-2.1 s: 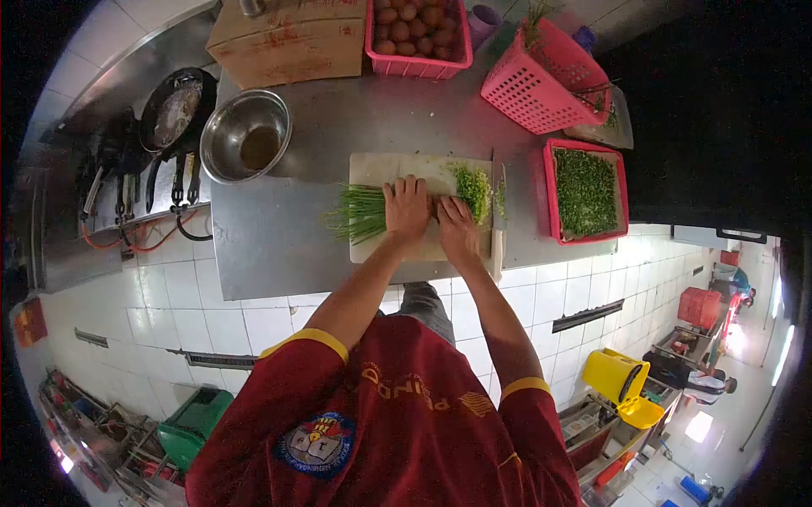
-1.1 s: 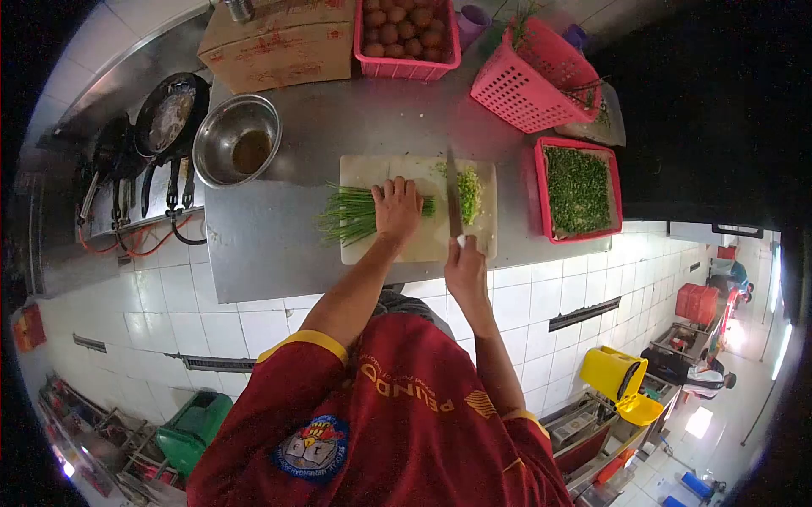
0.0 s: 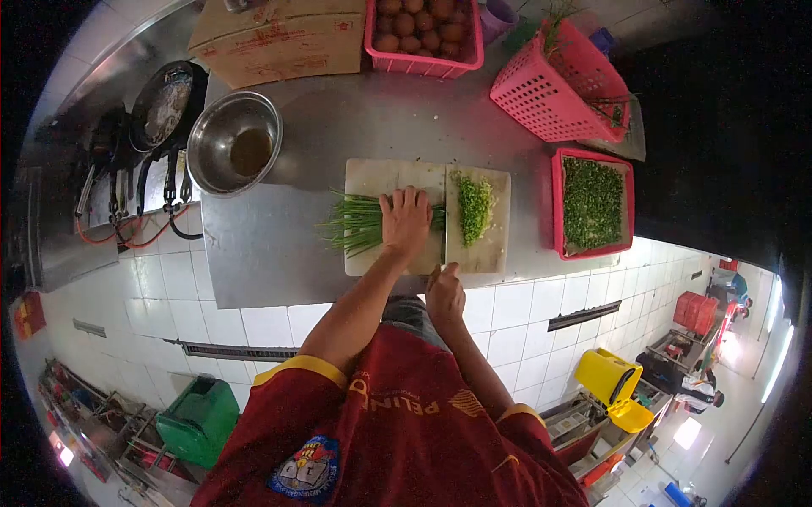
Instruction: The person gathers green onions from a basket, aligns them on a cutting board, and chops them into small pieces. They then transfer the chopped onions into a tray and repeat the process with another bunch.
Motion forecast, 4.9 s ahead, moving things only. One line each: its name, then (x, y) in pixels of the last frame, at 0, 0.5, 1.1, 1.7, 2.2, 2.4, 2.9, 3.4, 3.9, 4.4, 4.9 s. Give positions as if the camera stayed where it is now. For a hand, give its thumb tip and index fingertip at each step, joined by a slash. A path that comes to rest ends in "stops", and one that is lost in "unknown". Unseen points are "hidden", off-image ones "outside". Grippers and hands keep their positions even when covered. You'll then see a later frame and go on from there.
white-handled kitchen knife: (445, 232) (452, 237) (446, 203) (443, 230) (444, 238) (442, 227) (441, 239) (442, 225) (440, 200) (437, 215) (434, 235)
right hand: (432, 268)/(448, 265) (452, 274)/(464, 278) (446, 238)/(457, 243) (435, 269)/(446, 272) (439, 282)/(452, 284) (429, 275)/(444, 272) (434, 282)/(447, 280) (437, 264)/(452, 263) (434, 238)/(449, 236) (426, 257)/(439, 254) (425, 277)/(439, 277)

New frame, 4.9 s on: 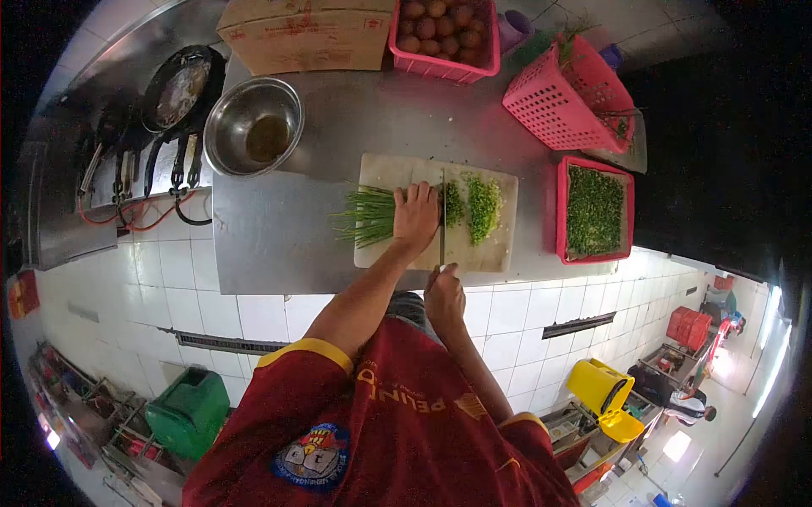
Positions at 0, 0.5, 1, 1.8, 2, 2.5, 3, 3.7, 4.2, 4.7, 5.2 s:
white-handled kitchen knife: (443, 232) (450, 211) (443, 232) (467, 217) (484, 222) (524, 237) (532, 245) (527, 236) (527, 236) (527, 236) (516, 226)
right hand: (434, 271)/(446, 273) (447, 245)/(459, 246) (431, 272)/(442, 276) (451, 248)/(461, 250) (466, 254)/(476, 257) (505, 257)/(515, 257) (495, 254)/(504, 245) (442, 224)/(442, 219) (442, 224)/(441, 215) (490, 239)/(508, 228) (507, 246)/(512, 254)

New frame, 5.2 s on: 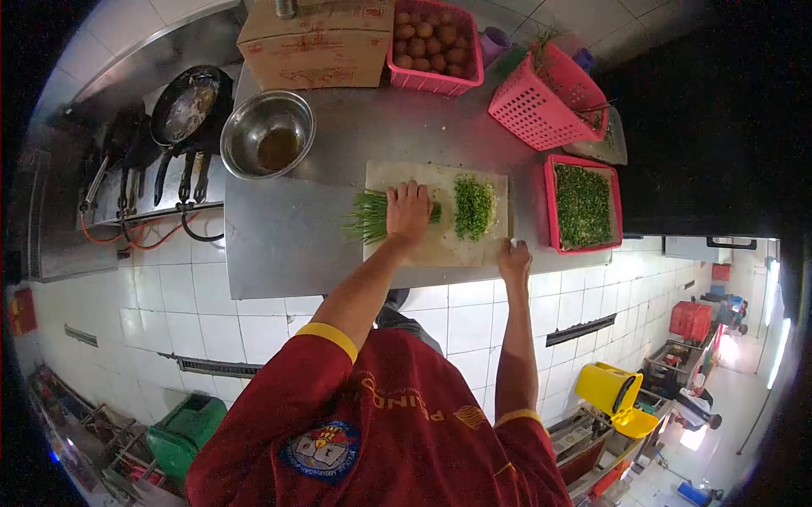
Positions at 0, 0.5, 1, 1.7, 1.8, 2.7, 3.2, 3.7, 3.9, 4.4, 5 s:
white-handled kitchen knife: (511, 214) (440, 215) (435, 233) (444, 205) (444, 216) (441, 211) (435, 216) (435, 224) (432, 228) (435, 210) (431, 201)
right hand: (505, 237)/(510, 245) (442, 246)/(450, 253) (435, 271)/(443, 276) (443, 235)/(452, 243) (444, 248)/(453, 253) (442, 242)/(452, 249) (425, 253)/(434, 252) (434, 259)/(444, 262) (428, 265)/(438, 271) (436, 240)/(445, 246) (422, 233)/(435, 233)

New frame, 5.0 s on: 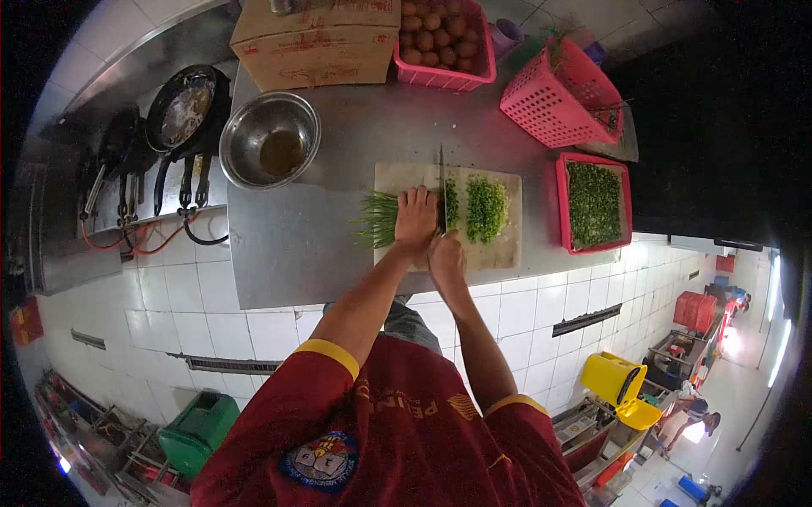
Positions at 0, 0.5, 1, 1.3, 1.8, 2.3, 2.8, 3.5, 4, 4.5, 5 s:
white-handled kitchen knife: (443, 205) (442, 234) (442, 206) (443, 226) (436, 208) (461, 213) (511, 223) (515, 226) (515, 226) (515, 226) (513, 220)
left hand: (432, 208)/(429, 195) (430, 209)/(429, 195) (431, 209)/(429, 198) (429, 207)/(428, 196) (429, 207)/(426, 196) (431, 206)/(428, 197) (433, 205)/(429, 196) (433, 205)/(430, 197) (430, 210)/(428, 197) (415, 201)/(411, 192) (421, 204)/(415, 195)
right hand: (434, 238)/(447, 237) (438, 269)/(448, 273) (439, 237)/(450, 241) (443, 261)/(452, 264) (426, 245)/(443, 240) (457, 244)/(464, 246) (508, 255)/(516, 258) (467, 245)/(470, 230) (438, 230)/(437, 211) (437, 229)/(435, 208) (508, 255)/(521, 246)

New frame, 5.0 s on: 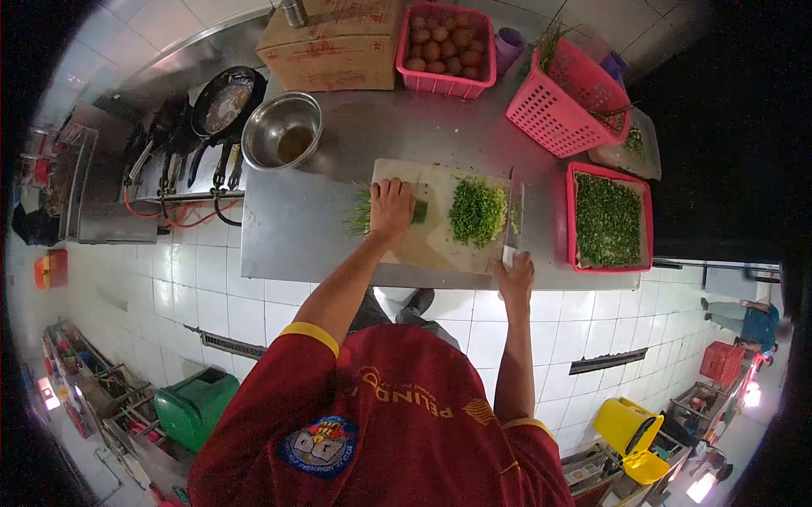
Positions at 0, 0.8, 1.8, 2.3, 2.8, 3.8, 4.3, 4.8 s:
white-handled kitchen knife: (511, 227) (425, 215) (421, 240) (424, 220) (422, 207) (420, 231) (427, 201) (419, 236)
right hand: (501, 261)/(518, 254) (414, 244)/(428, 250) (405, 273)/(418, 278) (414, 241)/(428, 239) (405, 238)/(413, 242) (408, 267)/(419, 275) (418, 231)/(430, 237) (407, 270)/(418, 277)

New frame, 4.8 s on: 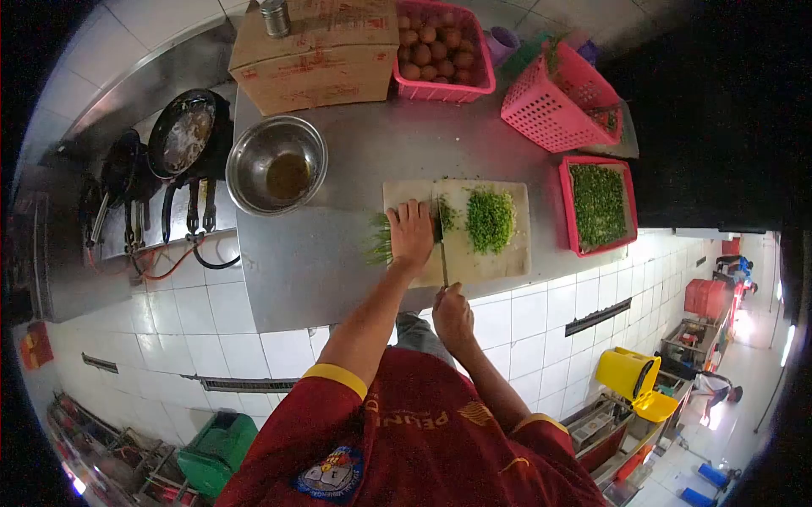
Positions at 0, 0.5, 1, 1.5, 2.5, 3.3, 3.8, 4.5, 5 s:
white-handled kitchen knife: (443, 256) (445, 228) (438, 223) (440, 251) (435, 233) (439, 223) (493, 226) (526, 236) (526, 236)
right hand: (442, 293)/(451, 297) (448, 258)/(458, 261) (431, 259)/(442, 258) (439, 288)/(449, 292) (430, 269)/(441, 270) (437, 258)/(449, 257) (487, 262)/(496, 261) (493, 255)/(499, 245) (440, 244)/(437, 231)

